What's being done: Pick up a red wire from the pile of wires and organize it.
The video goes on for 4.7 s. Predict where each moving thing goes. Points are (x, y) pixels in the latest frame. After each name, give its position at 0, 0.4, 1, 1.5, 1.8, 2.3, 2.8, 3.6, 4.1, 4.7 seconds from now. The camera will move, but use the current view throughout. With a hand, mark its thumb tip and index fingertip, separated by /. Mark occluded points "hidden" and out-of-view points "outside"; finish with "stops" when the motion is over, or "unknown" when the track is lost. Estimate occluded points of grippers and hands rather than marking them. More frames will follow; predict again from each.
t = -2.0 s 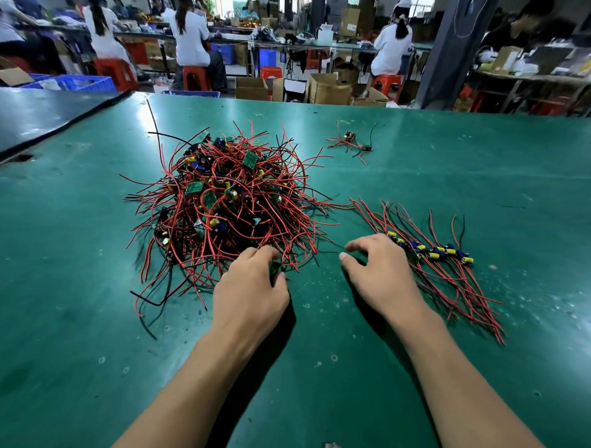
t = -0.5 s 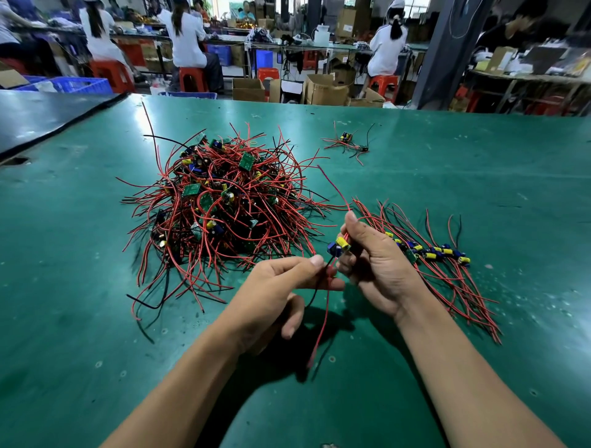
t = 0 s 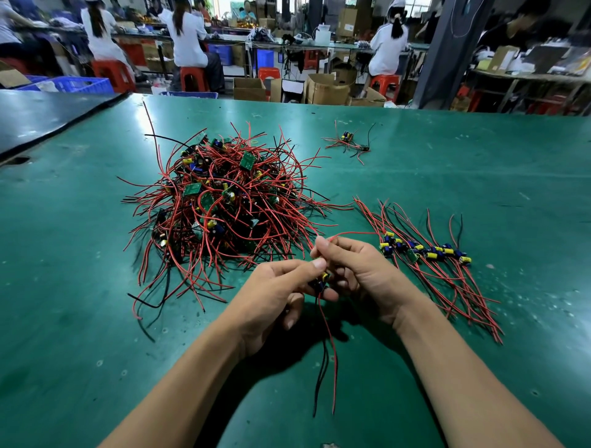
small circuit board with red wires: (321, 280) (312, 290) (299, 278) (299, 278) (303, 282) (302, 286) (307, 291) (292, 281) (300, 289) (301, 293)
left hand: (324, 262)/(331, 281) (319, 275)/(325, 277) (305, 261)/(311, 270) (305, 262)/(312, 268) (307, 265)/(314, 269) (311, 269)/(318, 277) (314, 275)/(325, 278) (304, 263)/(313, 269) (312, 263)/(313, 279) (314, 269)/(315, 284)
right hand: (310, 242)/(313, 256) (320, 241)/(322, 238) (304, 257)/(298, 252) (300, 256)/(292, 252) (304, 256)/(298, 253) (315, 236)/(321, 245) (333, 229)/(332, 237) (304, 256)/(302, 256) (314, 240)/(323, 246) (343, 227)/(345, 230)

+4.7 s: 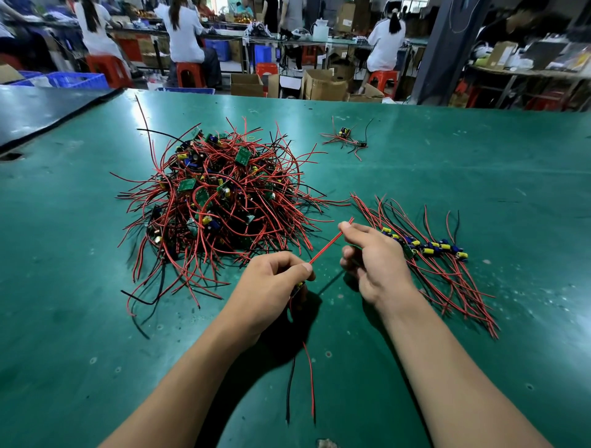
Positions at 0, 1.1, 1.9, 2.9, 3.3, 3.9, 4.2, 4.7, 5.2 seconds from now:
small circuit board with red wires: (297, 289) (289, 289) (292, 289) (286, 288) (284, 289) (280, 278) (286, 284) (281, 250) (283, 234)
left hand: (310, 265)/(311, 280) (303, 261)/(312, 268) (307, 260)/(303, 277) (305, 268)/(301, 284) (305, 269)/(304, 285) (286, 260)/(308, 267) (296, 270)/(305, 261) (279, 238)/(283, 223) (274, 233)/(279, 222)
right hand: (340, 223)/(342, 226) (295, 251)/(294, 254) (301, 234)/(318, 252) (345, 217)/(354, 233) (350, 220)/(362, 236) (349, 215)/(353, 233) (359, 202)/(338, 227) (304, 249)/(295, 255) (293, 233)/(291, 254)

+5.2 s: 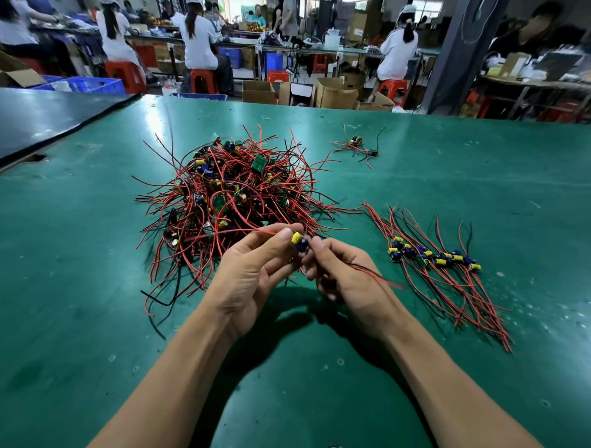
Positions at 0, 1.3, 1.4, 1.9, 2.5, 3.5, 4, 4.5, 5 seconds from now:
small circuit board with red wires: (300, 242) (317, 288) (316, 288) (304, 287) (311, 292) (307, 292) (311, 296) (315, 279) (329, 262)
left hand: (292, 240)/(296, 230) (315, 273)/(325, 278) (317, 274)/(324, 280) (311, 268)/(316, 280) (319, 274)/(324, 282) (315, 273)/(319, 283) (322, 282)/(325, 293) (312, 248)/(327, 271) (287, 233)/(325, 250)
right hand: (310, 241)/(307, 261) (311, 263)/(309, 262) (312, 260)/(314, 263) (322, 243)/(328, 245) (341, 235)/(336, 243) (323, 240)/(314, 255) (360, 228)/(355, 242) (362, 216)/(337, 237) (324, 254)/(333, 246)

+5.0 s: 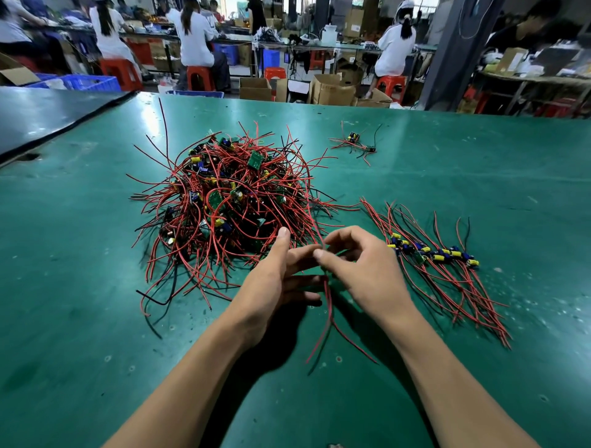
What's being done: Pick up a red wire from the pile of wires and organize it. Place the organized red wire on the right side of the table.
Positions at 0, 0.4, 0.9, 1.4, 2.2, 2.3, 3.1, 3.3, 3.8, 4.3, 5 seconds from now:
small circuit board with red wires: (325, 260) (353, 254) (389, 246) stops
small circuit board with red wires: (223, 224) (223, 224) (223, 224) (223, 225) (295, 259) (297, 259) (319, 236) (314, 239) (303, 265) (300, 275) (305, 283)
left hand: (283, 230)/(322, 247) (288, 235)/(317, 254) (279, 238)/(270, 224) (284, 242)/(292, 237) (339, 281)/(330, 299) (336, 277)/(338, 289) (300, 249)/(308, 243) (291, 239)/(305, 242) (304, 252)/(310, 259) (308, 257)/(322, 251) (317, 262)/(322, 272)
right hand: (320, 251)/(329, 243) (343, 252)/(349, 239) (339, 257)/(346, 248) (329, 242)/(328, 246) (313, 276)/(299, 254) (311, 274)/(299, 262) (316, 249)/(311, 244) (307, 255)/(310, 249) (304, 265)/(304, 248) (307, 252)/(307, 249) (311, 240)/(312, 241)

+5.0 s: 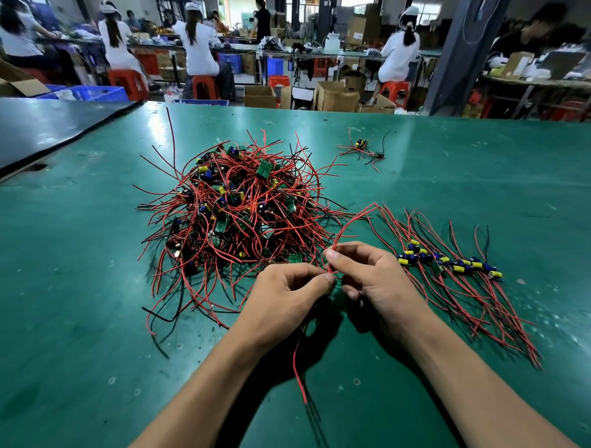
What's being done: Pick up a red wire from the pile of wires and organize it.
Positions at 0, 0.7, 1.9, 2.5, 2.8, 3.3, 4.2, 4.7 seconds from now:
small circuit board with red wires: (319, 299) (318, 299) (319, 312) (315, 310) (315, 314) (315, 306) (322, 246) (327, 278)
left hand: (330, 277)/(336, 287) (326, 280)/(327, 290) (335, 290)/(338, 298) (327, 286)/(332, 295) (332, 292)/(333, 301) (327, 278)/(332, 288) (300, 244)/(298, 243) (329, 262)/(331, 270)
right hand: (324, 253)/(325, 254) (331, 250)/(334, 258) (364, 238)/(361, 250) (321, 269)/(318, 273) (346, 247)/(349, 260) (372, 241)/(376, 246) (333, 249)/(330, 267) (330, 267)/(332, 275)

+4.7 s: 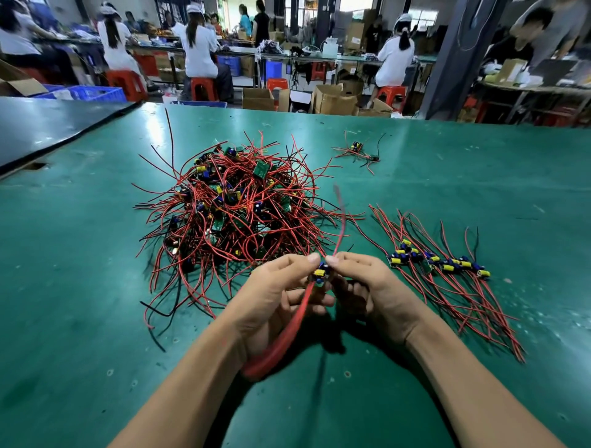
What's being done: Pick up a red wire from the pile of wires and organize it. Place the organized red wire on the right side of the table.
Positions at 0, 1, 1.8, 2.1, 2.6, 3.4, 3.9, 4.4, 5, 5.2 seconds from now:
small circuit board with red wires: (320, 273) (318, 303) (316, 311) (309, 307) (314, 313) (319, 293) (329, 263) hidden hidden hidden
small circuit board with red wires: (290, 260) (290, 260) (290, 260) (290, 260) (290, 260) hidden hidden (289, 266) (298, 272) (301, 271)
left hand: (322, 257)/(324, 266) (329, 278)/(334, 286) (331, 292)/(330, 300) (322, 277)/(327, 291) (334, 288)/(332, 304) (303, 240)/(330, 272) (293, 237)/(319, 249) (291, 271)/(293, 254) (303, 276)/(297, 278) (308, 276)/(298, 278)
right hand: (323, 262)/(325, 271) (329, 256)/(323, 265) (354, 236)/(349, 250) (319, 257)/(314, 273) (354, 235)/(343, 247) (356, 226)/(338, 248) (324, 263)/(331, 253) (351, 257)/(348, 246) (347, 260)/(341, 256) (349, 252)/(342, 247)

